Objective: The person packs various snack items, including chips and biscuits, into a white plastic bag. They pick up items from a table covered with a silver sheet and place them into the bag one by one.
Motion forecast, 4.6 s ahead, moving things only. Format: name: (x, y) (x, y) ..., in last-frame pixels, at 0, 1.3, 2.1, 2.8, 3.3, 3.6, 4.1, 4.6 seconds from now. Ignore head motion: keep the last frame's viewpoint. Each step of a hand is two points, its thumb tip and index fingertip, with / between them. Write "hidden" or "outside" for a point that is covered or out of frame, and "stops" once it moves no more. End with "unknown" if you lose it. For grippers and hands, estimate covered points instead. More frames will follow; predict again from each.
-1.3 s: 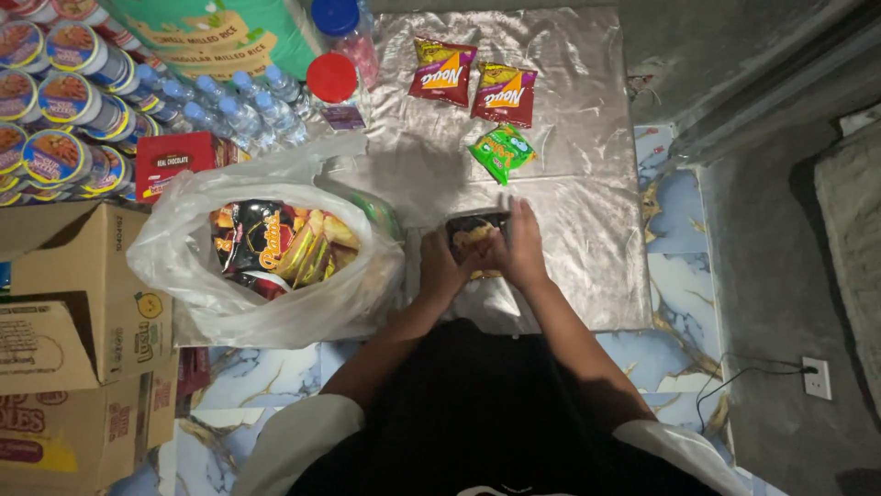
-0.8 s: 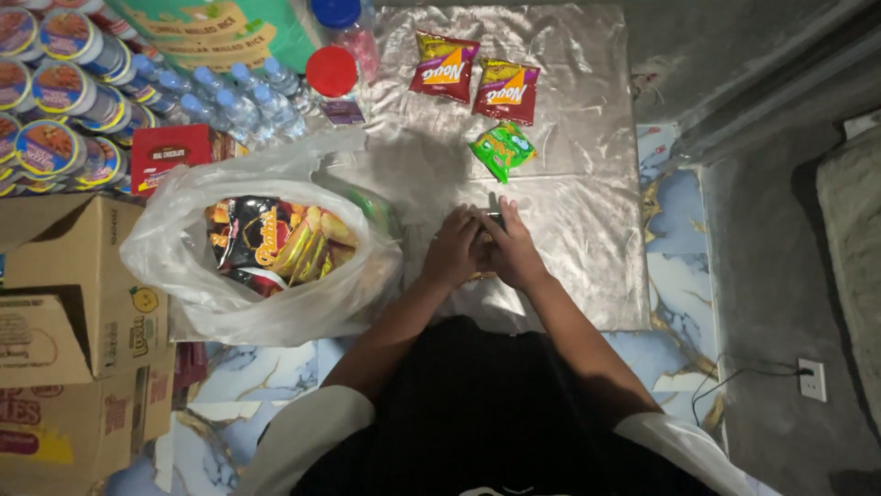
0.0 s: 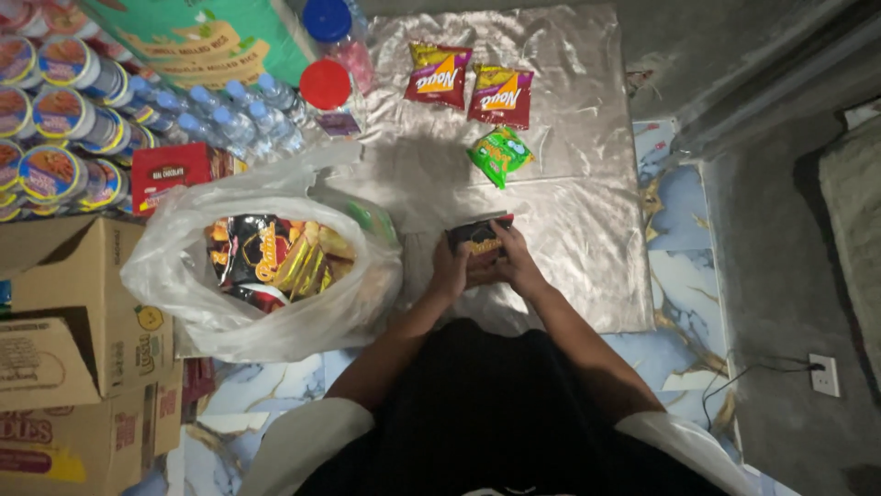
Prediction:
black Piattos chip bag: (480, 248) (488, 247) (490, 256) (497, 255) (487, 256) (488, 256) (494, 264) hidden
green snack packet: (500, 156) (500, 156) (498, 159) (504, 143) (485, 148) (486, 152) (499, 208) (490, 251)
left hand: (468, 242)/(457, 235) (472, 259)/(453, 224) (475, 263)/(440, 228) (476, 248)/(452, 216) (464, 247)/(447, 220) (472, 227)/(462, 202) (484, 202)/(477, 182) (474, 248)/(460, 231)
right hand: (497, 267)/(493, 222) (485, 260)/(493, 223) (497, 173)/(509, 155) (505, 178)/(511, 178) (495, 169)/(497, 165) (492, 167)/(500, 165) (527, 204)/(542, 176) (502, 253)/(506, 225)

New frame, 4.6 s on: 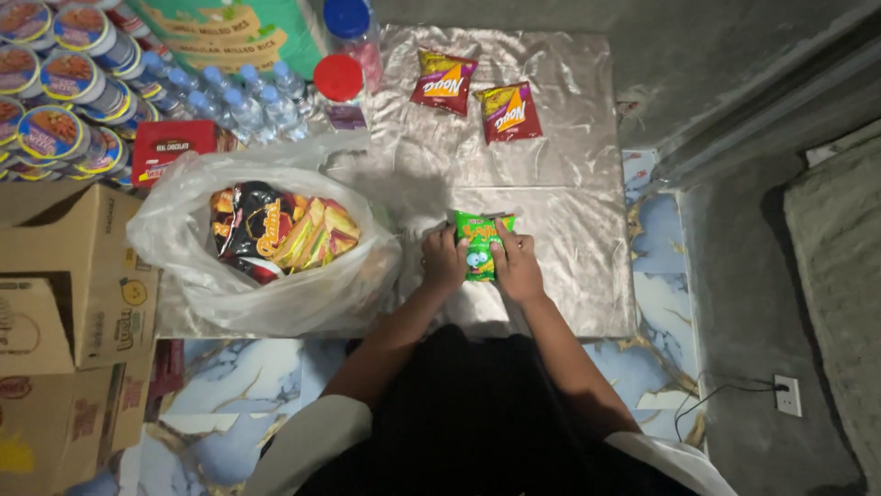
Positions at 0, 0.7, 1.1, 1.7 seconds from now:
left hand: (466, 245)/(452, 227) (472, 238)/(468, 213) (470, 238)/(465, 212) (469, 237)/(468, 228)

